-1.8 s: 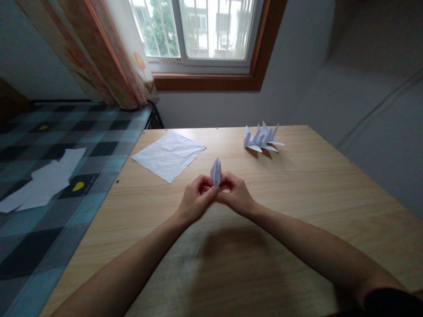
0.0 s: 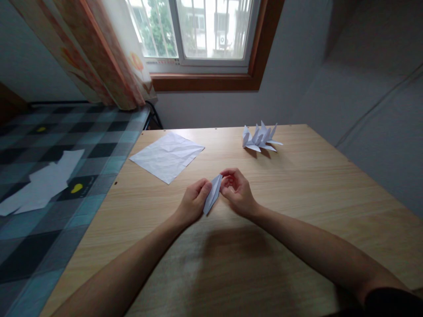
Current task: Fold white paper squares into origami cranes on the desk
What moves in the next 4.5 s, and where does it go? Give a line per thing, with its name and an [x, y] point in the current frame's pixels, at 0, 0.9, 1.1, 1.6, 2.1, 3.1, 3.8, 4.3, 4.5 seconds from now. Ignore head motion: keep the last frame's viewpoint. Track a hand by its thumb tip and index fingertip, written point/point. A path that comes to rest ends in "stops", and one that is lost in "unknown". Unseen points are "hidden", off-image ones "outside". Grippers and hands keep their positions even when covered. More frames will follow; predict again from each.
left hand: [212, 183]/[207, 197] [212, 184]/[208, 197] [211, 182]/[207, 195] [219, 193]/[215, 189] [217, 190]/[214, 191] [216, 187]/[214, 188] [210, 187]/[211, 183] [212, 187]/[212, 187] [212, 188]/[213, 189]
right hand: [220, 188]/[222, 177] [220, 188]/[220, 186] [221, 187]/[222, 188] [221, 189]/[221, 189] [213, 189]/[218, 188] [214, 186]/[218, 188] [214, 188]/[214, 186] [217, 186]/[221, 192] [217, 188]/[220, 191]

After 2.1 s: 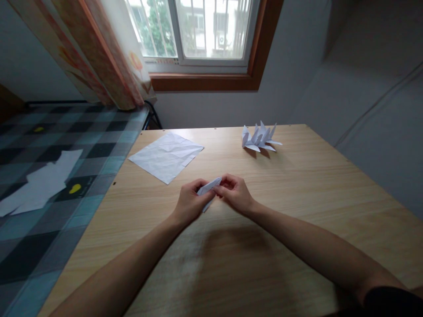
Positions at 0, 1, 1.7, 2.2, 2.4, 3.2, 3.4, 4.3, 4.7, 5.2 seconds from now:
left hand: [216, 190]/[213, 191] [215, 187]/[213, 188] [209, 187]/[211, 183] [212, 187]/[212, 188] [212, 188]/[213, 190] [214, 188]/[214, 191] [214, 188]/[213, 191] [221, 199]/[214, 197] [213, 190]/[211, 201] [197, 176]/[200, 186]
right hand: [213, 189]/[217, 188] [213, 186]/[218, 188] [213, 188]/[214, 186] [216, 186]/[221, 192] [216, 189]/[220, 192] [217, 190]/[219, 188] [213, 187]/[217, 188] [215, 197]/[219, 195] [212, 199]/[217, 197] [228, 174]/[229, 180]

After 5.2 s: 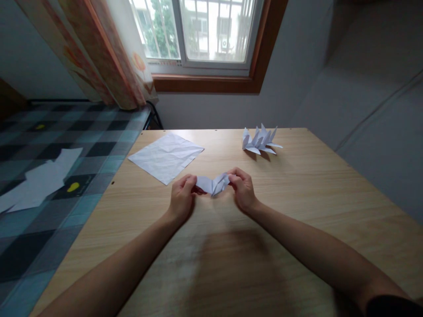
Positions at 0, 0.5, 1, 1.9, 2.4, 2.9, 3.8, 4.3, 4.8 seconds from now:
white origami crane: [212, 186] [212, 172] [211, 171] [242, 144] [245, 155] stops
creased white paper square: [167, 157] [167, 157] [167, 157] [167, 157] [171, 161] [193, 189] [216, 197] [217, 197] [217, 193]
left hand: [197, 178]/[199, 187] [186, 173]/[184, 177] [184, 172]/[181, 176] [190, 173]/[186, 171] [203, 188]/[193, 181] [215, 204]/[212, 183] [206, 199]/[197, 173] [202, 198]/[191, 172] [201, 196]/[187, 164]
right hand: [228, 177]/[229, 183] [238, 169]/[240, 172] [237, 168]/[239, 171] [250, 149]/[252, 153] [260, 150]/[261, 159] [240, 162]/[244, 159] [225, 194]/[228, 171] [241, 175]/[244, 162] [237, 180]/[237, 173]

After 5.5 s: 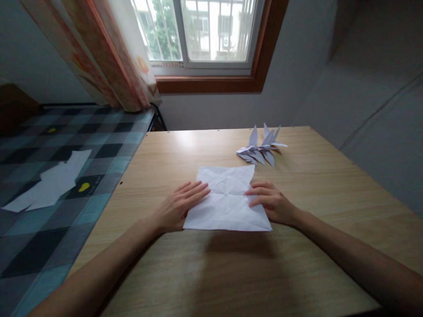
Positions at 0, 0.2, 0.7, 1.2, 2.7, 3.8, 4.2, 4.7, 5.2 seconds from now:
creased white paper square: [226, 198] [221, 199] [219, 189] [221, 187] [220, 188] [209, 182] stops
left hand: [197, 214]/[212, 194] [199, 221]/[212, 196] [195, 196]/[190, 205] [220, 194]/[221, 170] [204, 192]/[207, 177] [207, 200]/[207, 203] [209, 192]/[213, 183] [208, 198]/[221, 191] [214, 201]/[216, 194]
right hand: [255, 206]/[250, 209] [257, 208]/[240, 194] [250, 193]/[248, 187] [212, 196]/[216, 162] [241, 204]/[240, 203] [232, 200]/[230, 201] [233, 184]/[229, 176] [236, 200]/[232, 200] [236, 197]/[239, 200]

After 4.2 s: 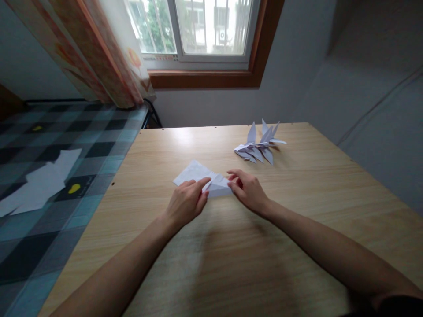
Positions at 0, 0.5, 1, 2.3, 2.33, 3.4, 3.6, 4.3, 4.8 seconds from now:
creased white paper square: [204, 180] [204, 181] [203, 181] [215, 193] [215, 193] [210, 186] [210, 186] [214, 190] [222, 187]
left hand: [206, 191]/[211, 182] [206, 198]/[218, 190] [212, 201]/[213, 193] [198, 186]/[206, 175] [199, 186]/[206, 176] [205, 196]/[215, 179] [206, 200]/[218, 187] [211, 201]/[217, 196] [214, 185]/[213, 193]
right hand: [230, 183]/[227, 175] [234, 199]/[230, 199] [234, 196]/[237, 199] [232, 207]/[222, 203] [232, 207]/[222, 204] [227, 194]/[218, 191] [228, 198]/[221, 194] [243, 177]/[238, 173] [225, 189]/[224, 192]

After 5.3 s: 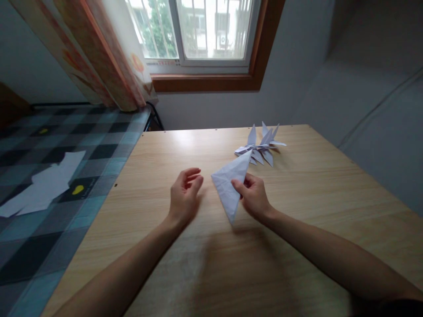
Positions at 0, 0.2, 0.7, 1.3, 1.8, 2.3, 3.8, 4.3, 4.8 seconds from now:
creased white paper square: [231, 183] [230, 185] [223, 193] [226, 191] [224, 197] [224, 197] [221, 188] [222, 185] [219, 183]
left hand: [202, 177]/[200, 172] [230, 206]/[216, 172] [234, 215]/[222, 173] [233, 211]/[219, 173] [214, 196]/[217, 174] [218, 205]/[215, 200] [221, 209]/[216, 192] [218, 202]/[210, 193] [215, 197]/[208, 193]
right hand: [232, 181]/[234, 186] [227, 186]/[228, 184] [223, 197]/[224, 185] [226, 193]/[228, 180] [234, 188]/[224, 178] [229, 202]/[224, 186] [227, 216]/[223, 189] [229, 203]/[229, 198] [231, 196]/[230, 200]

